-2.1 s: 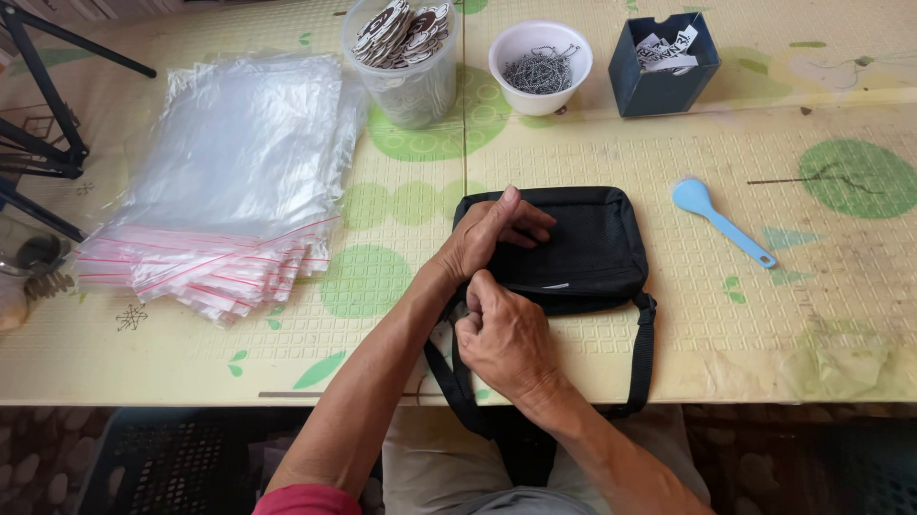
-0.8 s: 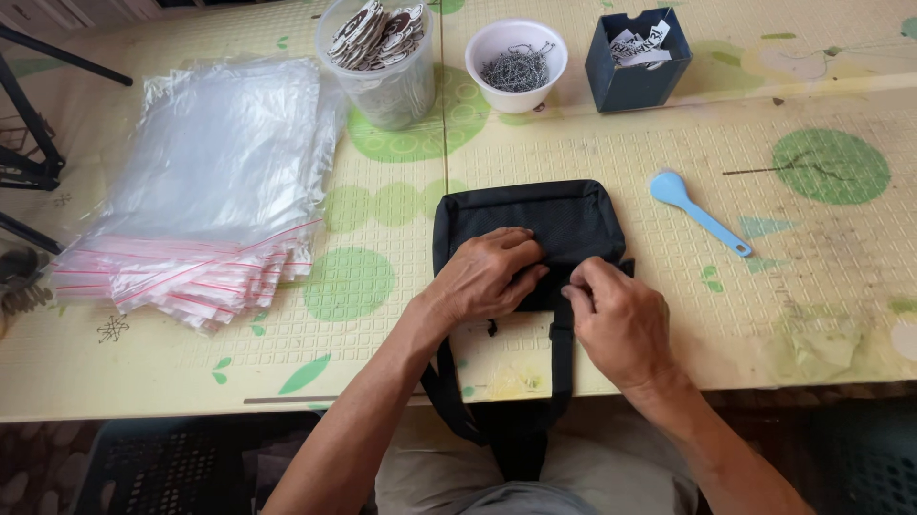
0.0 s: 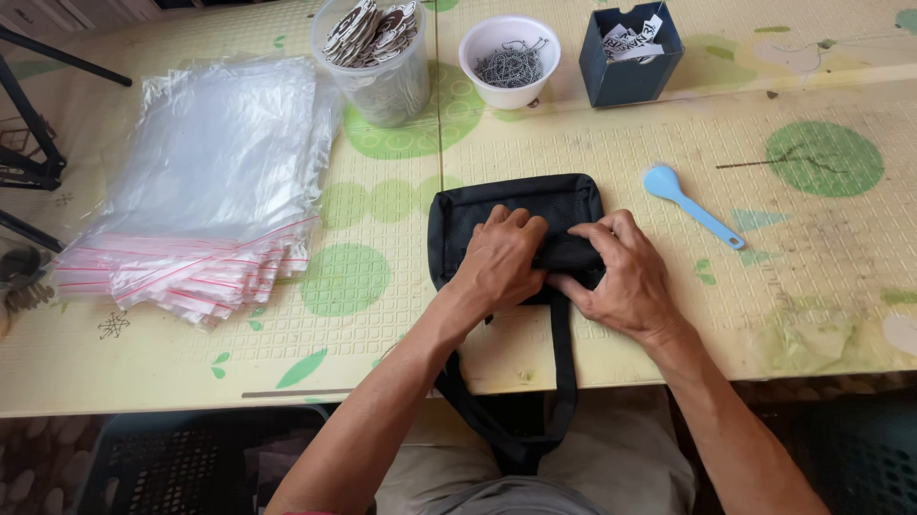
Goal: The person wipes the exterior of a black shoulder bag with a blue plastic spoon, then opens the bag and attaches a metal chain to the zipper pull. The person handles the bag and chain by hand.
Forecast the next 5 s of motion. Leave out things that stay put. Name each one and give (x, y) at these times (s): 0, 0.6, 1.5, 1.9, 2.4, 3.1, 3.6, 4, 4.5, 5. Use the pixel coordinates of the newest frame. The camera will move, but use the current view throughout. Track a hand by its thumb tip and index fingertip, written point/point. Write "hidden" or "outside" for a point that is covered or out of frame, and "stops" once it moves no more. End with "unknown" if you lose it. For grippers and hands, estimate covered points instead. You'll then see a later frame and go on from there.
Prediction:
left hand: (549, 273)/(531, 248) (550, 280)/(533, 253) (537, 280)/(538, 253) (556, 280)/(530, 250) (564, 289)/(532, 251) (567, 278)/(534, 240) (552, 269)/(532, 237) (533, 255)/(529, 229) (541, 271)/(533, 231) (534, 249)/(534, 219)
right hand: (558, 277)/(572, 230) (585, 273)/(593, 235) (595, 270)/(587, 220) (590, 273)/(586, 226) (590, 260)/(590, 230) (590, 261)/(587, 228) (592, 258)/(591, 226) (585, 261)/(586, 228) (579, 251)/(591, 228) (566, 264)/(588, 227)

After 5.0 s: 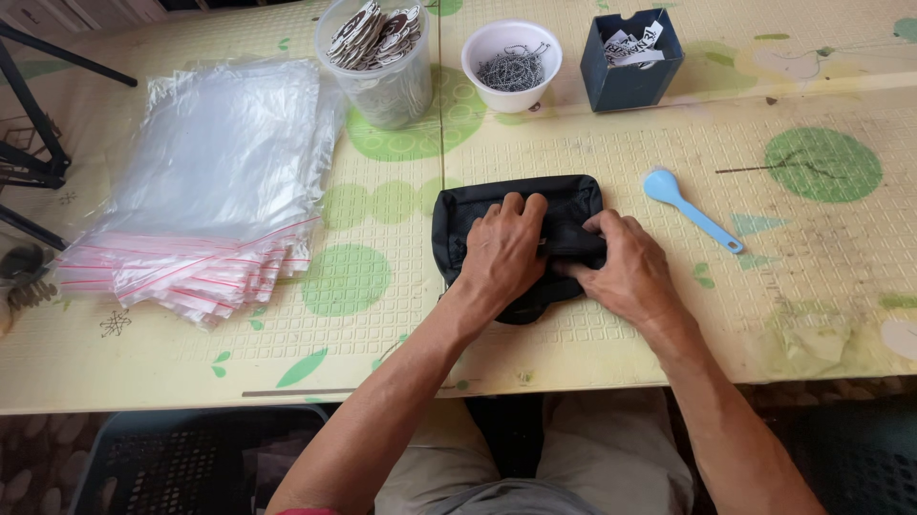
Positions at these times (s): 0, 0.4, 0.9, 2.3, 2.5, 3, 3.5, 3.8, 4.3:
left hand: (534, 250)/(534, 220) (533, 275)/(544, 251) (540, 258)/(543, 248) (546, 285)/(540, 247) (539, 280)/(539, 253) (507, 277)/(516, 264) (531, 268)/(540, 239) (541, 269)/(541, 235) (548, 272)/(547, 270)
right hand: (565, 265)/(586, 229) (577, 250)/(598, 229) (595, 234)/(594, 214) (566, 268)/(569, 247) (543, 299)/(541, 278) (573, 269)/(559, 275) (577, 266)/(587, 266) (577, 261)/(596, 270) (589, 214)/(594, 220)

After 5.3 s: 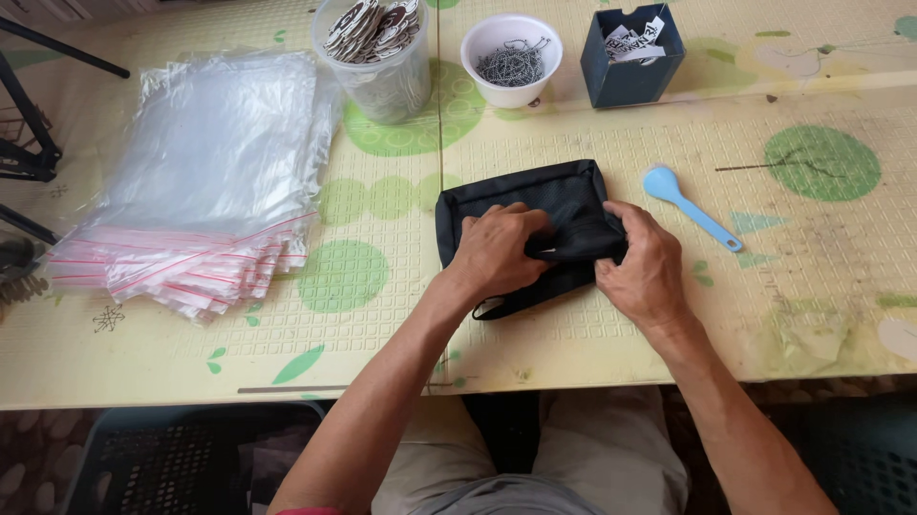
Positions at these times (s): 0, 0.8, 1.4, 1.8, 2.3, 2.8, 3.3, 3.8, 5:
left hand: (545, 266)/(546, 240) (539, 263)/(549, 240) (546, 275)/(549, 238) (552, 279)/(551, 268) (504, 250)/(514, 250) (487, 263)/(504, 255) (484, 278)/(496, 276) (479, 281)/(496, 278) (534, 295)/(532, 287)
right hand: (610, 254)/(606, 203) (587, 271)/(593, 261) (601, 267)/(599, 266) (597, 271)/(601, 264) (592, 270)/(598, 267) (500, 303)/(520, 296) (509, 291)/(511, 295) (503, 304)/(518, 304) (607, 250)/(605, 264)

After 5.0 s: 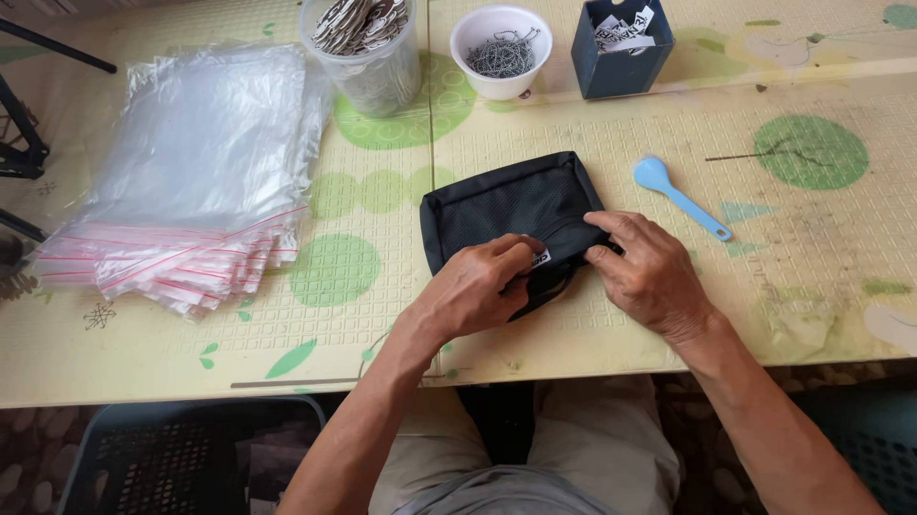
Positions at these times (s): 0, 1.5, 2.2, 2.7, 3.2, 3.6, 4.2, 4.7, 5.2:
right hand: (597, 241)/(595, 254) (550, 299)/(592, 277) (596, 268)/(596, 199) (600, 268)/(589, 215) (561, 290)/(558, 288) (549, 292)/(540, 279) (601, 277)/(595, 279) (555, 279)/(575, 283) (547, 280)/(549, 279)

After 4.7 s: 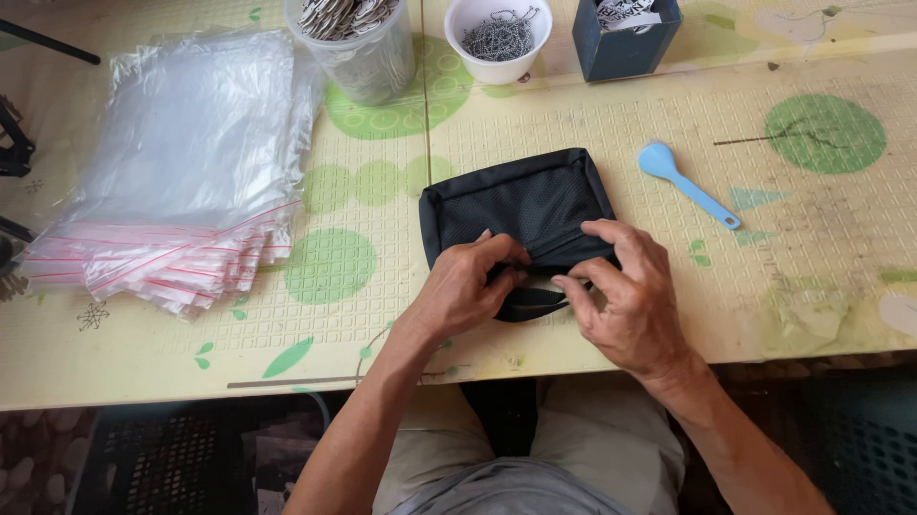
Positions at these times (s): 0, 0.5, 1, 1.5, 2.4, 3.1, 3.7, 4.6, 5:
left hand: (518, 276)/(527, 264) (522, 275)/(529, 268) (523, 279)/(519, 277) (558, 269)/(550, 266) (563, 252)/(555, 254) (568, 271)/(562, 273) (545, 295)/(538, 295) (553, 270)/(543, 260) (543, 274)/(532, 270)
right hand: (556, 273)/(577, 278) (548, 274)/(550, 273) (600, 269)/(614, 272) (584, 284)/(603, 269) (584, 276)/(597, 273) (596, 273)/(617, 281) (574, 282)/(610, 279) (581, 259)/(573, 249) (563, 268)/(556, 266)

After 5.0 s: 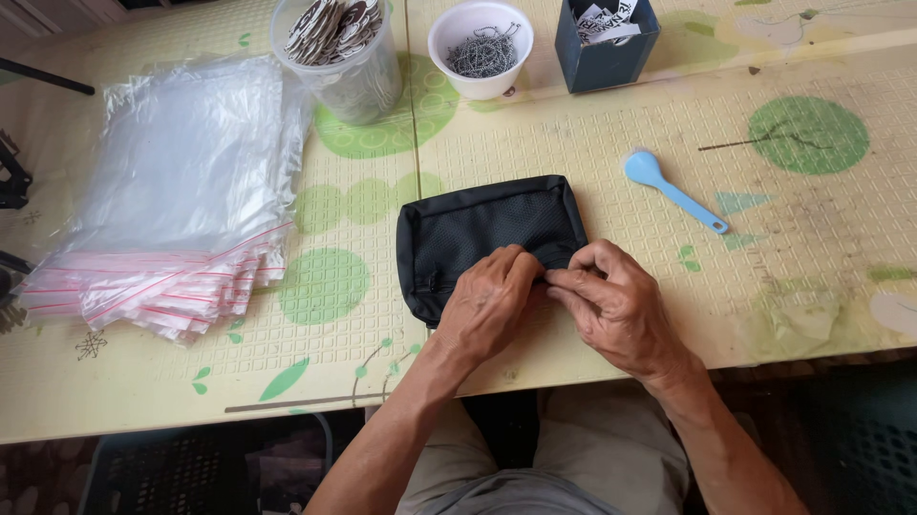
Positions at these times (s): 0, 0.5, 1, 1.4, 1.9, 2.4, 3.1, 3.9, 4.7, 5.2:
left hand: (536, 287)/(525, 283) (537, 295)/(529, 290) (544, 313)/(527, 283) (531, 288)/(502, 226) (515, 274)/(490, 208) (533, 270)/(491, 212) (513, 232)/(478, 193) (505, 211)/(478, 195) (469, 170)/(464, 165) (465, 172)/(457, 161)
right hand: (554, 281)/(548, 280) (572, 291)/(568, 298) (547, 282)/(557, 273) (516, 269)/(515, 222) (516, 263)/(513, 213) (515, 242)/(515, 217) (496, 29)/(480, 16) (484, 11)/(468, 9) (474, 169)/(478, 143) (477, 172)/(482, 156)

